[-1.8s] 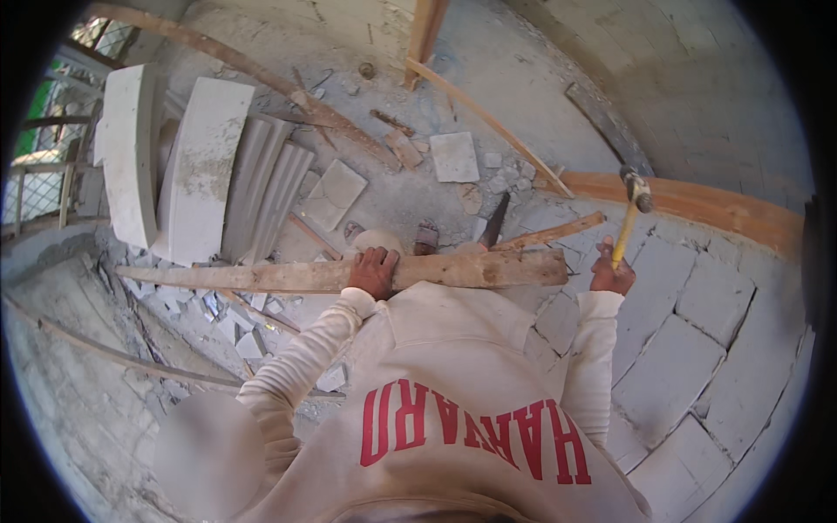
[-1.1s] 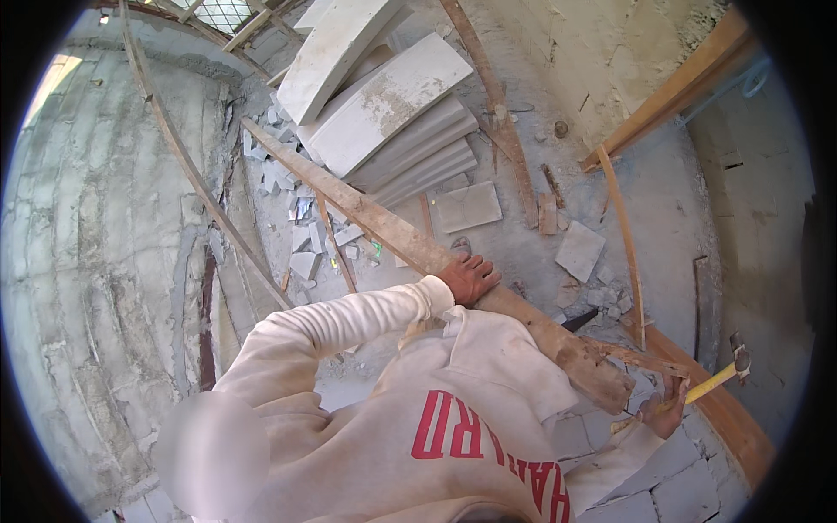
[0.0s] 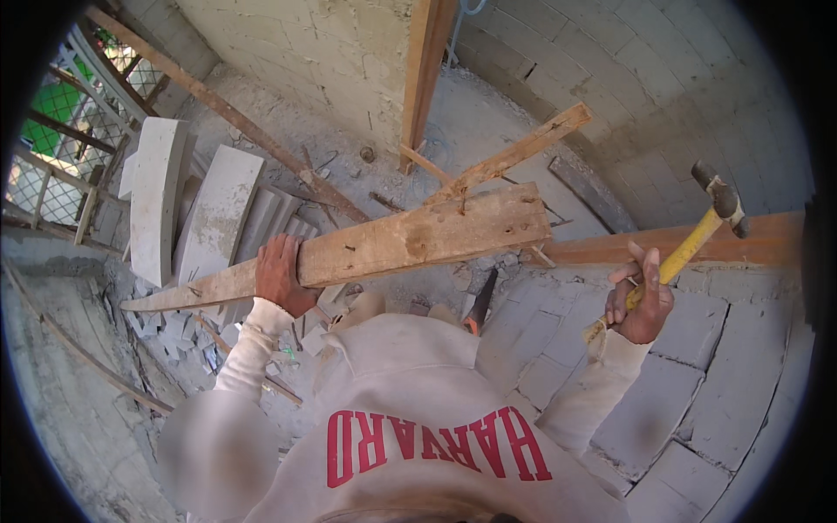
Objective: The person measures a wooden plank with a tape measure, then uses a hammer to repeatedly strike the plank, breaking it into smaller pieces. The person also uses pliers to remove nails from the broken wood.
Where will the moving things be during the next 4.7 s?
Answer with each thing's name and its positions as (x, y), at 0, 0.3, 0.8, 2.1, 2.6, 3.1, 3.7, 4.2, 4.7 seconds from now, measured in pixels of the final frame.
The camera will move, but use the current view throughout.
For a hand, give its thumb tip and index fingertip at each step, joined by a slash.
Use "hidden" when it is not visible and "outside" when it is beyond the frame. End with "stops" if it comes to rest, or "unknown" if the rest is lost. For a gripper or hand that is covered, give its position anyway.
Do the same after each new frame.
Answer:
yellow-handled hammer: (689, 248) (586, 308) (466, 319) (488, 389) (475, 377) (447, 354) (499, 403) (491, 395) (458, 369)
long wooden plank: (301, 267) (322, 263) (339, 265) (361, 271) (347, 268) (364, 282) (359, 292) (358, 291) (368, 298)
short wooden strip: (510, 156) (530, 180) (528, 178) (518, 207) (503, 174) (514, 196) (513, 215) (511, 213) (501, 227)
left hand: (316, 285)/(302, 245) (327, 287)/(318, 242) (327, 298)/(338, 240) (354, 285)/(334, 263) (349, 265)/(327, 254) (362, 272)/(348, 263) (362, 264)/(342, 272) (360, 255)/(349, 264) (361, 260)/(355, 269)
right hand: (656, 258)/(628, 249) (557, 312)/(528, 309) (435, 341)/(403, 338) (483, 403)/(443, 399) (459, 394)/(415, 388) (433, 370)/(393, 371) (501, 426)/(458, 415) (491, 410)/(457, 401) (451, 379)/(421, 378)

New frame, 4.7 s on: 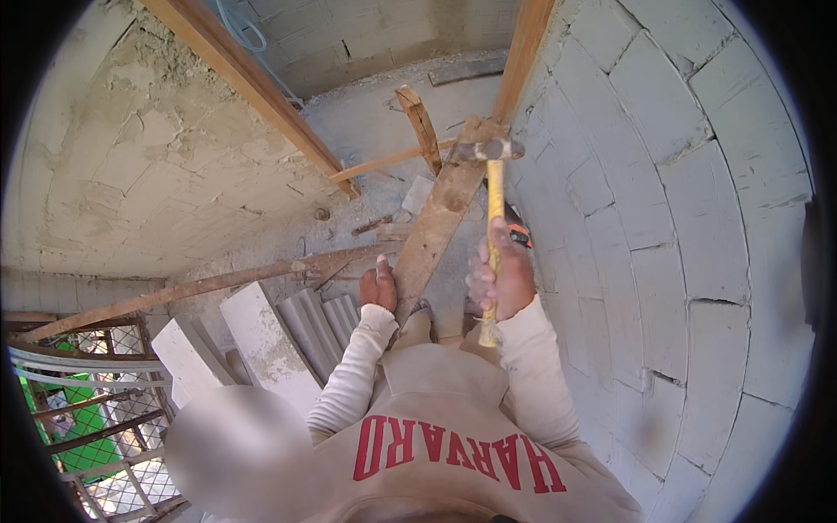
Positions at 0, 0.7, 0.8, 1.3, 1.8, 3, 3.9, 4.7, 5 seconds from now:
yellow-handled hammer: (496, 204) (681, 171) (763, 236) (622, 161) (478, 193) (531, 251) (503, 179) (537, 153) (498, 180)
long wooden plank: (412, 272) (404, 276) (408, 277) (409, 279) (410, 287) (386, 296) (401, 285) (396, 319) (398, 295)
short wooden strip: (422, 128) (390, 189) (395, 191) (409, 201) (416, 205) (412, 192) (397, 136) (454, 154) (500, 103)
left hand: (376, 252)/(383, 268) (378, 262)/(375, 275) (381, 263)/(380, 278) (380, 263)/(384, 275) (382, 266)/(385, 278) (388, 220)/(392, 236) (385, 79)/(437, 99) (557, 173)/(536, 186) (497, 82)/(493, 101)
right hand: (501, 216)/(486, 243) (689, 189)/(657, 218) (776, 232)/(742, 236) (632, 188)/(597, 223) (486, 215)/(469, 259) (520, 273)/(513, 305) (469, 188)/(479, 215) (469, 187)/(466, 199) (458, 183)/(466, 214)

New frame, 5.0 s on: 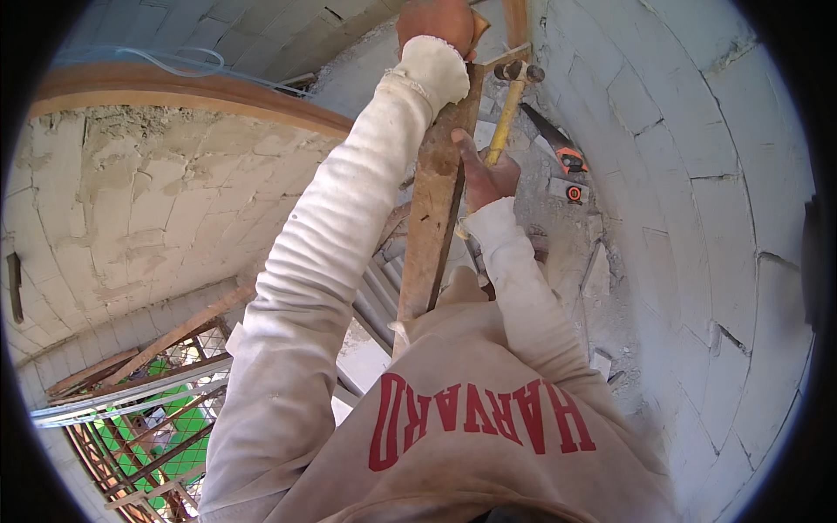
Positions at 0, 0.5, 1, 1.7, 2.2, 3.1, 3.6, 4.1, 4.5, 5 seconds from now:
yellow-handled hammer: (505, 120) (506, 119) (539, 90) (503, 129) (494, 150) (494, 155) (527, 79) (516, 91) (507, 102) (493, 118)
long wooden plank: (421, 268) (421, 260) (424, 273) (457, 223) (408, 350) (402, 351) (426, 310) (342, 262) (379, 253) (417, 347)
short wooden strip: (476, 29) (437, 99) (434, 104) (368, 76) (438, 96) (419, 108) (451, 9) (447, 34) (443, 56) (439, 84)
red and black pliers: hidden hidden hidden hidden hidden (483, 323) (483, 323) (489, 326) (488, 329) (502, 391)
left hand: (462, 6)/(468, 29) (473, 60)/(444, 85) (538, 126)/(519, 120) (473, 57)/(421, 25) (391, 362)/(391, 361) (521, 376)/(525, 374) (510, 343)/(512, 342) (501, 322)/(498, 326) (501, 327)/(497, 328) (527, 395)/(526, 401)
right hand: (456, 135)/(477, 167) (454, 133)/(480, 170) (469, 136)/(488, 171) (471, 134)/(470, 148) (493, 100)/(491, 115) (454, 102)/(452, 110) (471, 36)/(474, 36) (342, 137)/(354, 112) (356, 116)/(370, 94) (455, 91)/(473, 90)

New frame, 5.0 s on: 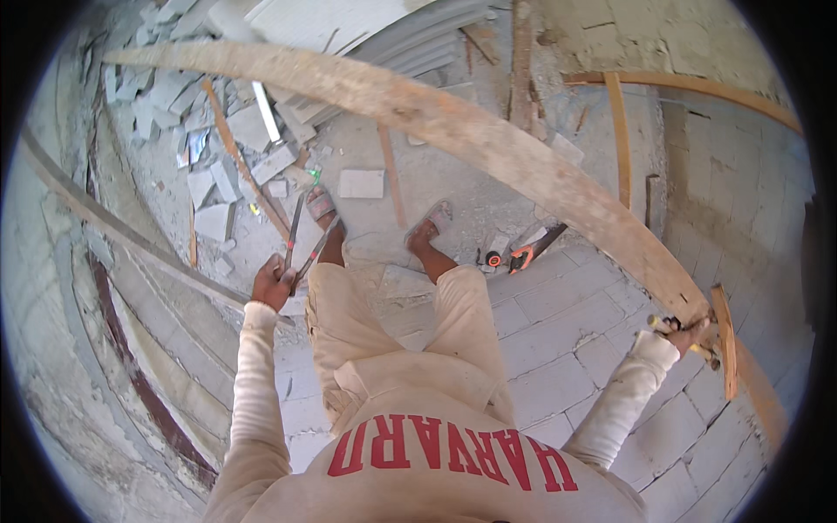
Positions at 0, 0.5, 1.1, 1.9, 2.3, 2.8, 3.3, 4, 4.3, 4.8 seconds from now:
yellow-handled hammer: (693, 346) (678, 337) (637, 338) (799, 332) (543, 9) outside stops
long wooden plank: (438, 120) (554, 187) (508, 197) (667, 310) stops
short wooden strip: (726, 340) (727, 350) (673, 365) (674, 356) (674, 356) (674, 356) (674, 356) (652, 353) (641, 343) (627, 329)
red and black pliers: (303, 246) (626, 304) (627, 162) (533, 79) (523, 72) (577, 56) (739, 240) (652, 391) (661, 387) (665, 384)
left hand: (291, 272)/(284, 274) (569, 314)/(549, 296) (586, 154)/(581, 152) (497, 98)/(492, 94) (477, 126)/(468, 124) (524, 93)/(518, 95) (762, 230)/(749, 204) (677, 339)/(683, 329) (680, 331)/(685, 323) (682, 339)/(694, 319)
right hand: (708, 319)/(693, 310) (696, 315)/(670, 308) (647, 331)/(633, 332) (774, 331)/(755, 334) (540, 17)/(540, 42) (624, 63)/(622, 68) (718, 288)/(745, 255) (613, 392)/(602, 378) (632, 390)/(620, 363) (638, 383)/(620, 366)

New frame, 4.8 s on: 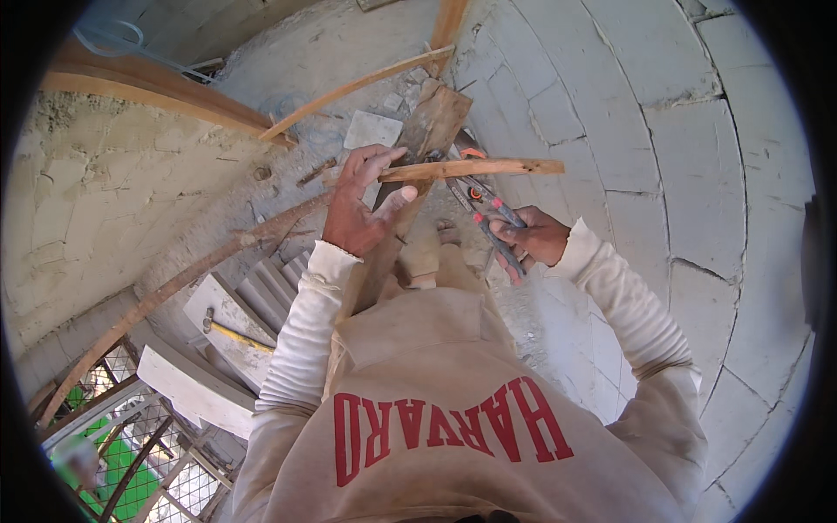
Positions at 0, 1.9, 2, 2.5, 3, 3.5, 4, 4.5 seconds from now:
long wooden plank: (377, 261) (377, 261) (377, 261) (377, 261) (377, 261) (355, 285) (308, 366) (314, 363)
short wooden strip: (471, 167) (408, 274) (400, 276) (255, 262) (153, 256) (202, 222) stops
red and black pliers: (481, 209) (425, 294) (420, 294) (411, 294) (422, 279) (468, 242) (293, 301) (253, 364)
left hand: (417, 191)/(397, 149) (343, 293)/(356, 325) (333, 299)/(351, 329) (265, 285)/(286, 293) (162, 262)/(176, 249) (347, 256)/(364, 245) (275, 291)/(288, 286) (258, 345)/(253, 353)
right hand: (490, 233)/(482, 234) (446, 314)/(441, 307) (441, 313)/(434, 304) (433, 306)/(421, 289) (442, 311)/(436, 290) (472, 276)/(472, 262) (355, 314)/(342, 289) (348, 272)/(343, 254)

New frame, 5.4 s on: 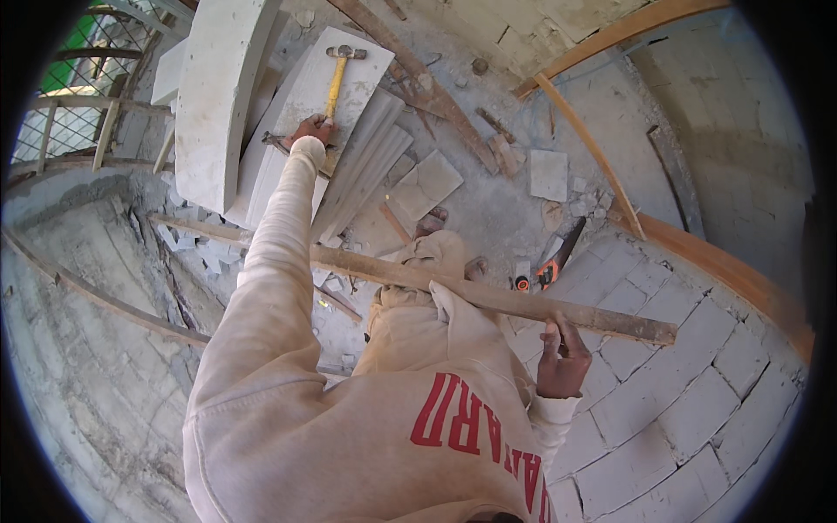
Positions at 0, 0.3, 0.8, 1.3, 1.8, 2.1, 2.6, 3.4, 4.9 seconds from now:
yellow-handled hammer: (335, 85) (346, 82) (352, 44) (663, 295) (668, 416) (676, 412) (694, 404) (691, 410) (691, 433)
long wooden plank: (412, 277) (412, 273) (402, 273) (537, 311) (564, 306) (562, 305) (560, 312) (555, 303) (545, 301)
left hand: (335, 121)/(326, 119) (350, 121)/(336, 119) (362, 70)/(351, 72) (553, 270)/(533, 277) (572, 332)/(565, 299) (565, 333)/(560, 310) (562, 332)/(560, 317) (557, 313)/(559, 309) (549, 315)/(549, 304)
right hand: (552, 327)/(558, 315) (550, 324)/(556, 312) (544, 314)/(550, 303) (623, 332)/(639, 300) (626, 394)/(631, 384) (630, 387)/(635, 378) (666, 391)/(662, 382) (679, 392)/(671, 384) (679, 412)/(676, 404)

